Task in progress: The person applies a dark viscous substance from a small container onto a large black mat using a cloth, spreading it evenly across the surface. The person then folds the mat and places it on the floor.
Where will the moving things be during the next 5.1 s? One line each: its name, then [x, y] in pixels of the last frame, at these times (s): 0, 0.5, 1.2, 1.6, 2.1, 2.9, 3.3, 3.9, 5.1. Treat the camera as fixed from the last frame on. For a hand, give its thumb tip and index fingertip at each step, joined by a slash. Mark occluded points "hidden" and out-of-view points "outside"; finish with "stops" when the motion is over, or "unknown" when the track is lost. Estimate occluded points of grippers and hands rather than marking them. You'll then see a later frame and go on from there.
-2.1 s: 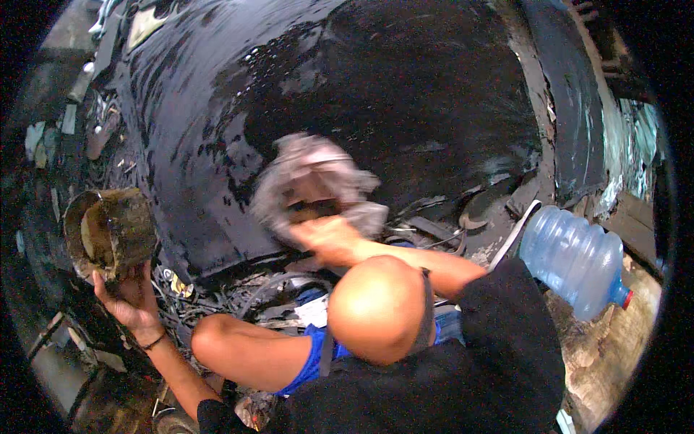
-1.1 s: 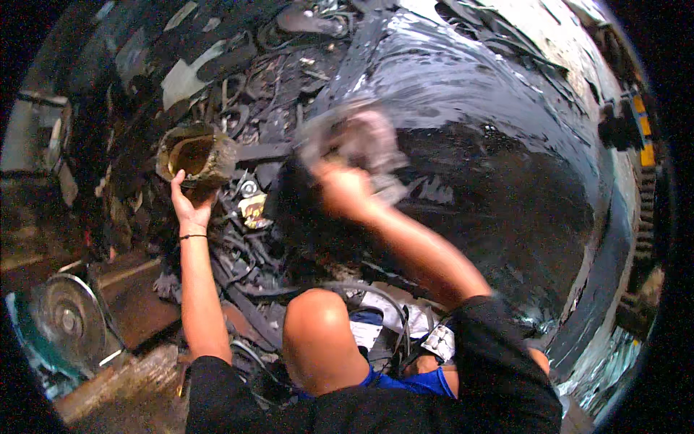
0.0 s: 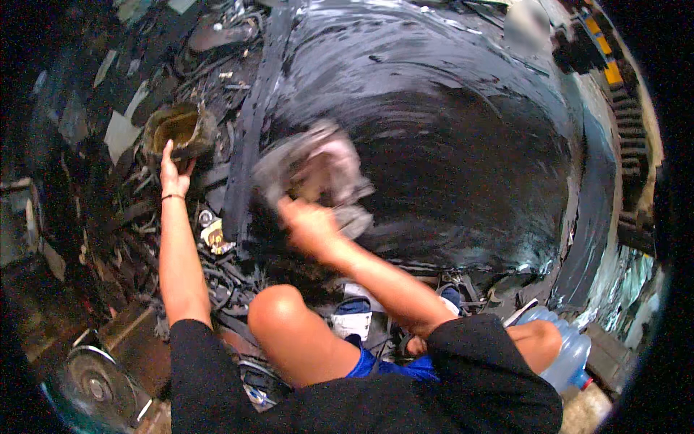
bunched gray cloth: [314, 179] [501, 237] [393, 64] [483, 166] [480, 336] stops
large black rubber mat: [412, 146] [412, 146] [412, 146] [412, 146] [412, 146] [414, 163] [438, 173] [572, 254] [599, 225]
left hand: [170, 142]/[177, 140] [169, 140]/[176, 142] [251, 269]/[251, 266] [320, 224]/[316, 223] [295, 234]/[300, 240] [281, 202]/[289, 206] unknown
right hand: [297, 230]/[290, 208] [492, 239]/[494, 242] [359, 85]/[364, 82] [457, 198]/[458, 180] [492, 334]/[497, 335] [525, 266]/[522, 275] [589, 287]/[583, 285] unknown

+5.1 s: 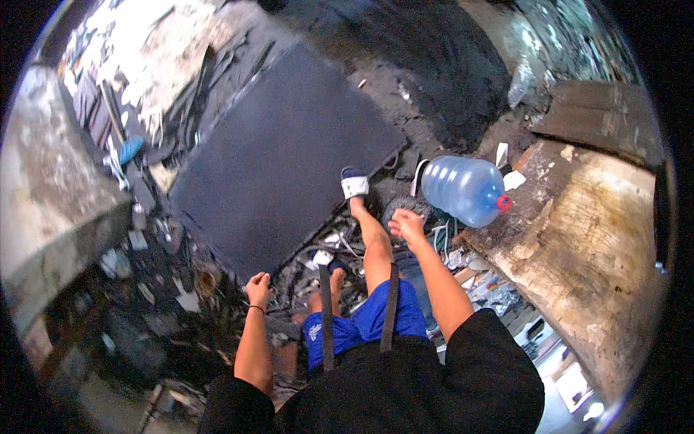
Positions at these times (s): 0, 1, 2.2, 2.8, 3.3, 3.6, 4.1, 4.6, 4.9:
small grimy plastic container: [207, 281] [207, 281] [207, 281] [207, 281] [207, 281] [207, 281] [206, 283] [186, 241] [208, 188]
bunched gray cloth: [403, 212] [403, 212] [403, 212] [403, 212] hidden hidden hidden [354, 154] [350, 157]
large black rubber mat: [282, 157] [300, 193] [283, 172] [283, 164] stops
left hand: [266, 275]/[264, 273] [282, 245]/[287, 243] [186, 230]/[194, 221] [291, 289]/[295, 289] [277, 274]/[282, 275] [231, 296]/[238, 292] [205, 291]/[204, 286] [185, 250]/[186, 241] [211, 195]/[211, 190]
right hand: [394, 215]/[393, 212] [355, 168]/[359, 169] [295, 111]/[296, 111] [366, 197]/[369, 197] [364, 187]/[369, 188] [380, 186]/[385, 187] [411, 202]/[419, 202] [350, 164]/[358, 157] [342, 173]/[351, 159]

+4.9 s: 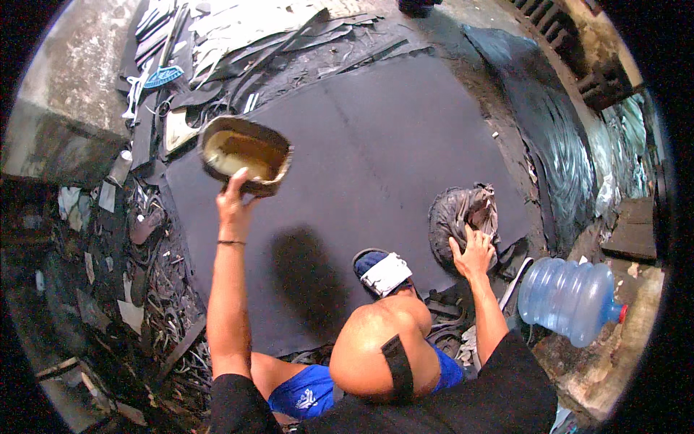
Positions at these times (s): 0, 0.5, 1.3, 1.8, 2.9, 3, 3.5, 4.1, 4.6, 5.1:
small grimy plastic container: [246, 155] [308, 123] [231, 185] [191, 288] [193, 284] [191, 285] [173, 343] [171, 351] [173, 342] [174, 358]
bunched gray cloth: [463, 225] [466, 222] [451, 68] [272, 118] [461, 118] [450, 123] [212, 239] [282, 106] [348, 151] [239, 290]
left hand: [242, 174]/[245, 170] [328, 144]/[284, 144] [219, 218]/[223, 213] [199, 319]/[205, 311] [187, 316]/[194, 307] [185, 315]/[193, 305] [182, 373]/[186, 361] [182, 381]/[187, 368] [178, 372]/[185, 356] [185, 385]/[187, 371]
right hand: [453, 241]/[470, 226] [449, 237]/[460, 236] [435, 64]/[443, 63] [258, 140]/[256, 130] [450, 108]/[458, 110] [438, 120]/[445, 121] [218, 266]/[214, 263] [285, 121]/[275, 108] [345, 169]/[344, 151] [256, 309]/[239, 306]

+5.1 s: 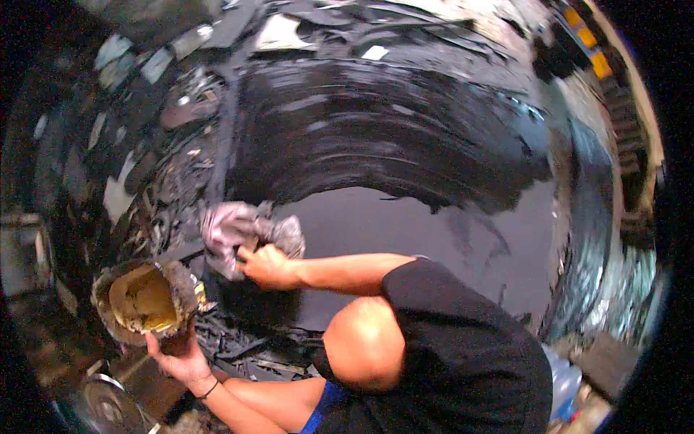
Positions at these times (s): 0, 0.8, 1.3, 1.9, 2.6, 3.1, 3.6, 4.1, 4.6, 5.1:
small grimy plastic container: [145, 301] [265, 187] [270, 151] [447, 201] [296, 199] [327, 205] [407, 180] [370, 202] [341, 187] [337, 200]
bunched gray cloth: [249, 239] [526, 134] [333, 202] [494, 300] [449, 174] [518, 287] [469, 213] [547, 257] [425, 228] [483, 286]
left hand: [147, 338]/[152, 315] [246, 232]/[251, 213] [245, 207]/[252, 188] [448, 237]/[412, 194] [283, 242]/[286, 215] [301, 240]/[295, 202] [400, 219]/[371, 174] [361, 243]/[339, 202] [317, 244]/[303, 192] [313, 248]/[306, 204]
right hand: [264, 271]/[244, 258] [505, 138]/[509, 132] [313, 229]/[302, 212] [483, 302]/[494, 299] [413, 189]/[418, 180] [506, 285]/[511, 277] [448, 221]/[452, 213] [541, 245]/[542, 243] [404, 251]/[404, 240] [457, 318]/[464, 304]

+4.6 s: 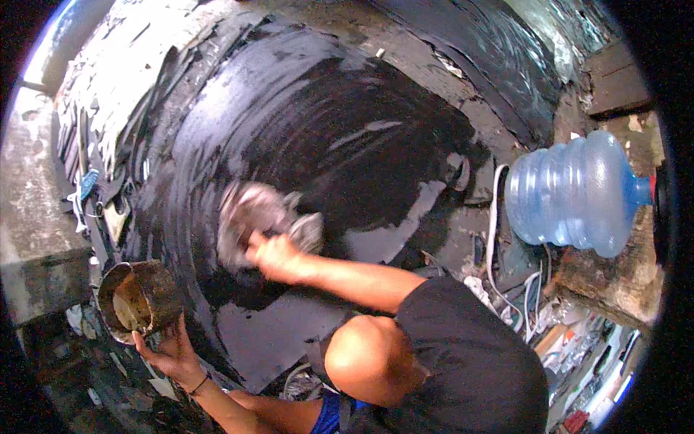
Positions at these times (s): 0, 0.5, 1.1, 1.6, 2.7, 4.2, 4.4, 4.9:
small grimy plastic container: [139, 301] [153, 302] [159, 310] [185, 323] [163, 391] [188, 409] [182, 407] [201, 421]
bunched gray cloth: [266, 225] [380, 193] [433, 119] [254, 220] [256, 339] [391, 184] [320, 270] [248, 357]
left hand: [133, 338]/[140, 314] [149, 337]/[152, 314] [155, 343]/[162, 321] [190, 359]/[192, 340] [170, 413]/[172, 398] [188, 426]/[188, 413] [185, 427]/[183, 414] [208, 431]/[207, 423]
right hand: [268, 258]/[261, 250] [388, 245]/[381, 228] [421, 119]/[427, 113] [269, 261]/[256, 255] [266, 370]/[256, 367] [374, 200]/[382, 183] [328, 299]/[315, 285] [259, 372]/[243, 372]

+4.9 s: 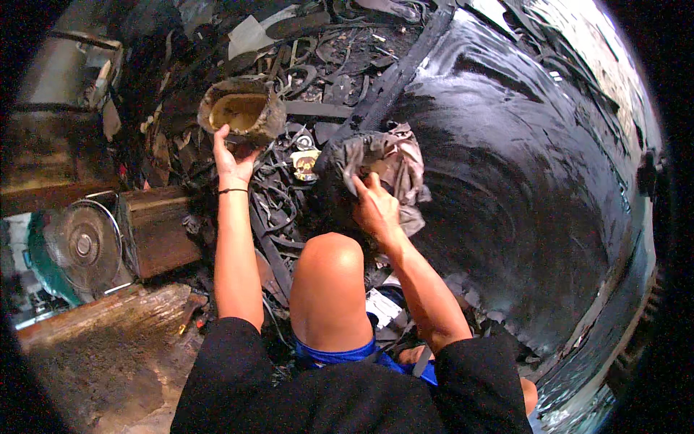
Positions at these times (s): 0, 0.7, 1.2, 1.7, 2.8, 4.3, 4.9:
small grimy plastic container: [242, 112] [257, 140] [257, 140] [257, 140] hidden hidden hidden
bunched gray cloth: [374, 179] [517, 365] [473, 384] [473, 384] [473, 384] hidden hidden
large black rubber mat: [499, 184] [499, 184] [488, 209] [518, 224] hidden [601, 352] hidden
left hand: [228, 126]/[237, 120] [295, 202]/[292, 196] [421, 271]/[419, 269] [439, 214]/[437, 222] unknown
right hand: [369, 203]/[362, 180] [506, 379]/[516, 372] [521, 351]/[517, 350] [567, 341]/[560, 347] unknown

